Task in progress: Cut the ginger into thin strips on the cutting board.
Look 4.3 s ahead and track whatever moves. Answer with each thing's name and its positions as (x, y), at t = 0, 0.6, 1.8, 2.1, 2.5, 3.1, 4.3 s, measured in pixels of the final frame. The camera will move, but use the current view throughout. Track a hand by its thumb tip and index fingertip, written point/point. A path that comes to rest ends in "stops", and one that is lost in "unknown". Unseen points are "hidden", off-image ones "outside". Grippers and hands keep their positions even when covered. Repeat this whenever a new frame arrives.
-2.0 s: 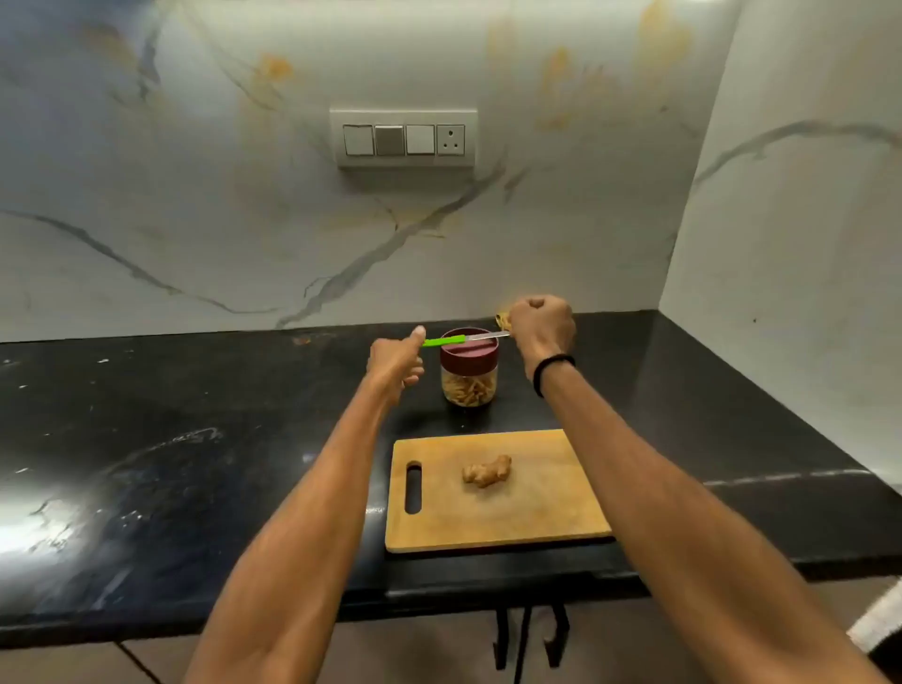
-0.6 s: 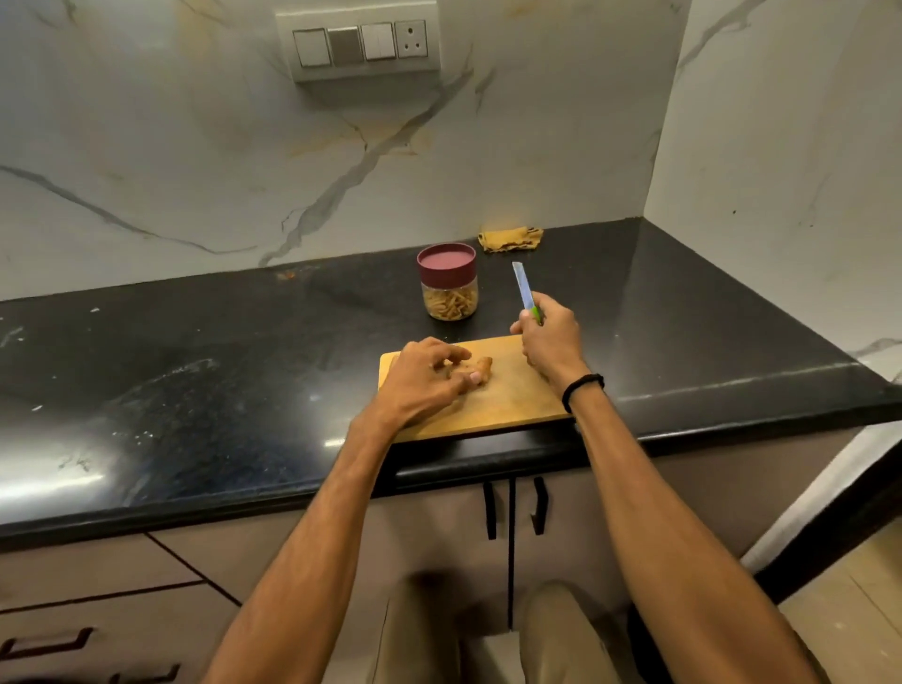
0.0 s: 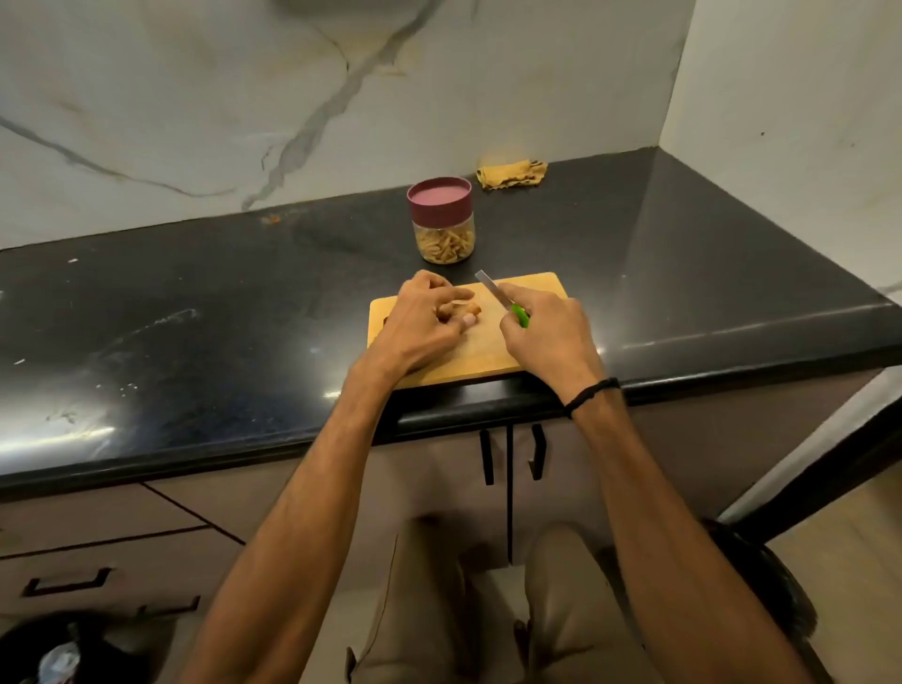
small knife with green handle: (506, 300) (495, 318) (483, 311) (485, 317) (513, 325) (538, 320) (487, 316)
right hand: (511, 308)/(502, 277) (498, 323)/(488, 290) (490, 324)/(487, 290) (493, 333)/(486, 305) (521, 332)/(513, 306) (557, 320)/(543, 312) (490, 327)/(490, 297)

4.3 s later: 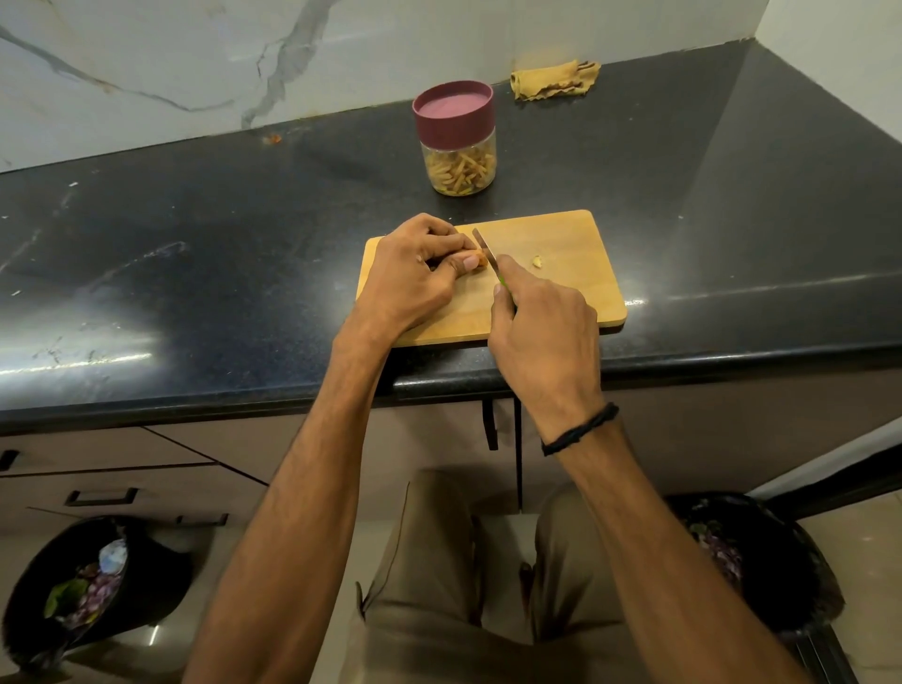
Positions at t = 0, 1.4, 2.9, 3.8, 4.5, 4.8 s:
small knife with green handle: (495, 265) (481, 255) (557, 282) (485, 257) stops
right hand: (497, 280)/(501, 240) (491, 278)/(486, 240) (564, 288)/(562, 255) (493, 280)/(496, 236) (491, 283)/(492, 238) (495, 286)/(491, 247)

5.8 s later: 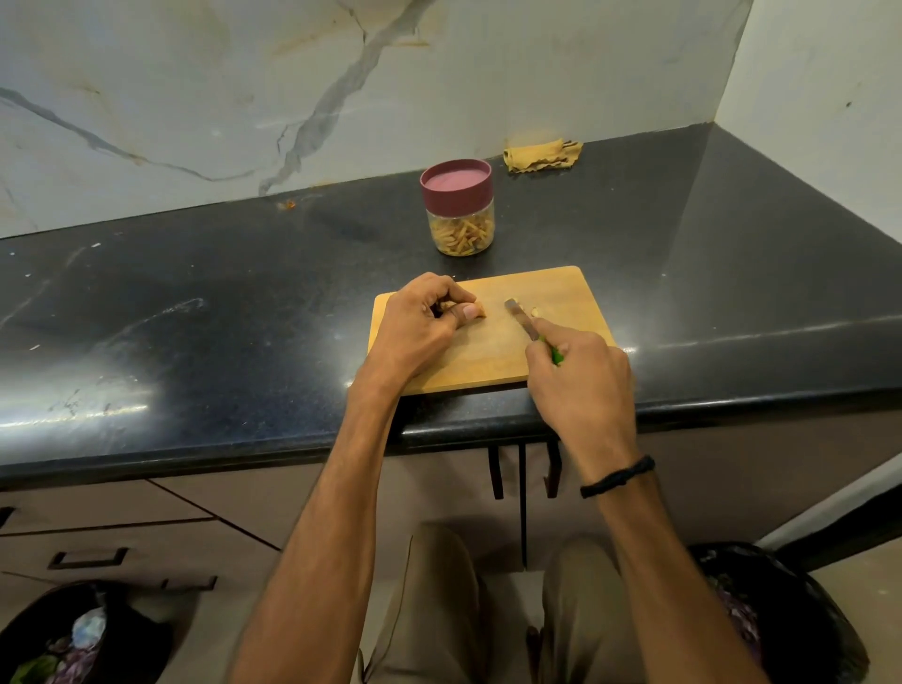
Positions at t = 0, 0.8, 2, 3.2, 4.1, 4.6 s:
small knife with green handle: (534, 331) (489, 312) (484, 310) (524, 317) (490, 301) (488, 298)
right hand: (540, 331)/(535, 303) (493, 323)/(496, 282) (494, 323)/(491, 292) (530, 322)/(534, 289) (498, 318)/(506, 278) (497, 309)/(494, 285)

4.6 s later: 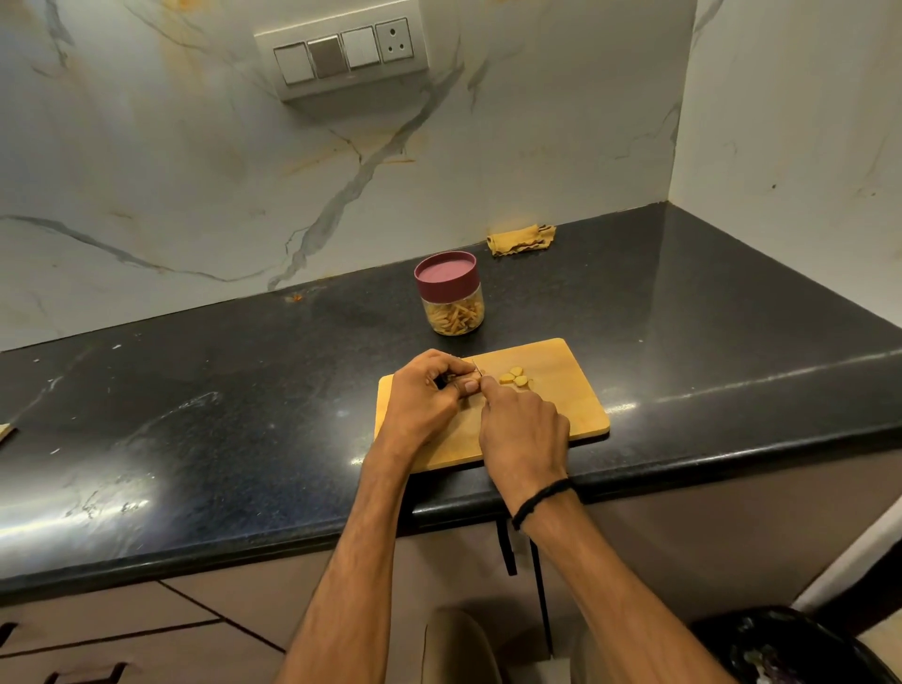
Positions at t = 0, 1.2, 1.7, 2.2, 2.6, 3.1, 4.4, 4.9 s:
small knife with green handle: (482, 377) (503, 399) (504, 388) (488, 386) (480, 382) (472, 377) stops
right hand: (490, 386)/(486, 363) (515, 404)/(517, 369) (513, 401)/(517, 366) (493, 399)/(498, 361) (488, 400)/(491, 360) (490, 393)/(482, 354) (491, 402)/(493, 359) (487, 393)/(477, 360)

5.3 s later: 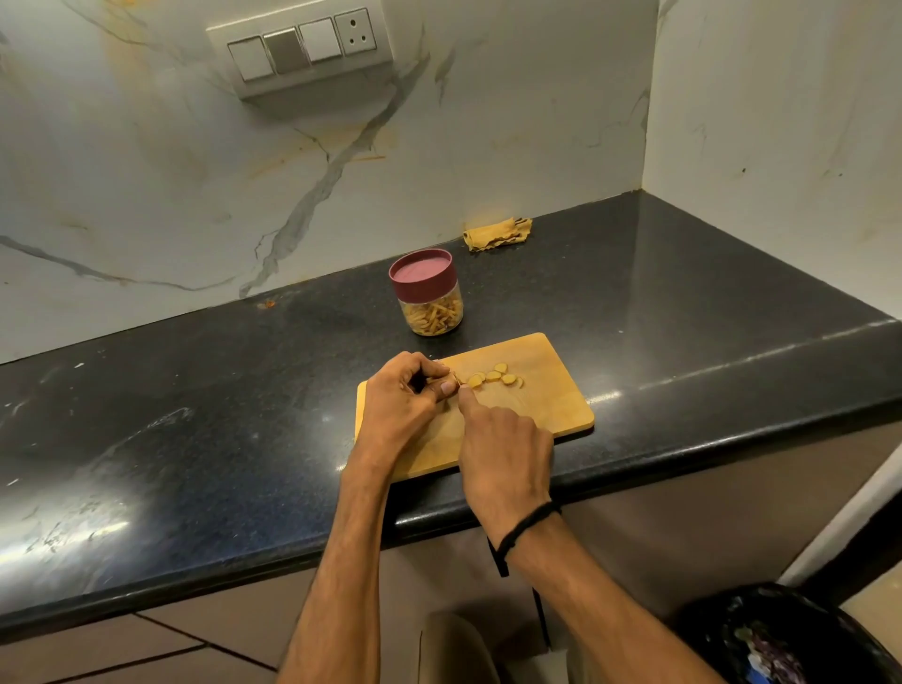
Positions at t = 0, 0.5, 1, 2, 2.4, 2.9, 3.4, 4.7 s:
small knife with green handle: (459, 384) (492, 398) (522, 379) (506, 374) (465, 385) (459, 381) (453, 380) (505, 404)
right hand: (475, 406)/(467, 364) (504, 404)/(504, 373) (527, 376)/(526, 363) (514, 371)/(514, 352) (471, 390)/(472, 358) (464, 396)/(466, 360) (472, 400)/(462, 358) (514, 399)/(511, 379)

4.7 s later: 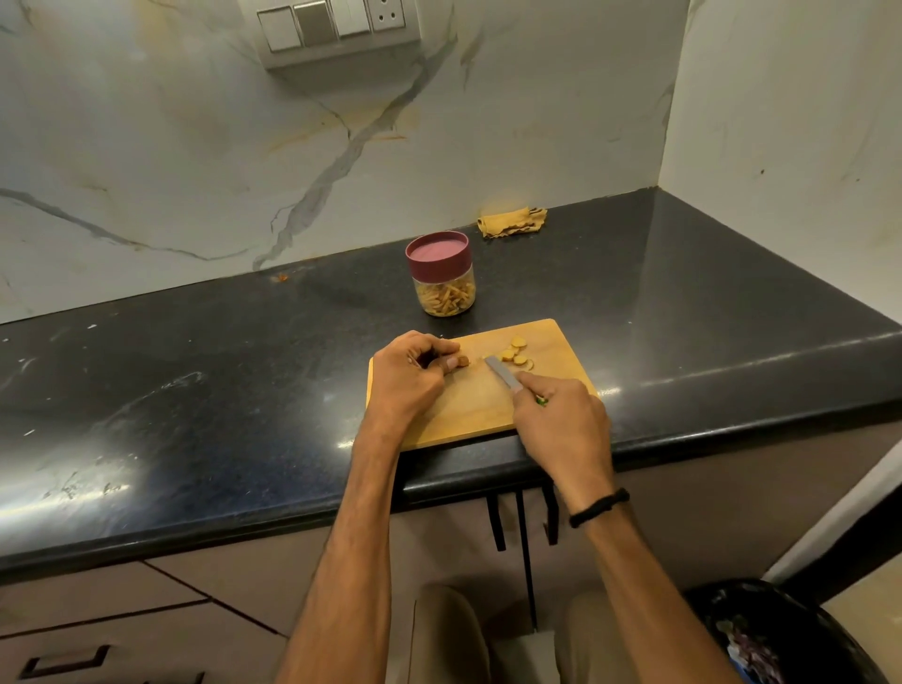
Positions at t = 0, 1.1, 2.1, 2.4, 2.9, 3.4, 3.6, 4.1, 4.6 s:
small knife with green handle: (514, 384) (523, 407) (482, 368) (474, 366) (466, 364) (466, 358) (468, 365) (466, 362) (493, 382)
right hand: (524, 379)/(522, 360) (539, 403)/(524, 393) (482, 369)/(489, 339) (475, 369)/(477, 338) (473, 394)/(474, 351) (478, 373)/(471, 334) (480, 386)/(475, 346) (481, 373)/(473, 359) (506, 384)/(501, 366)

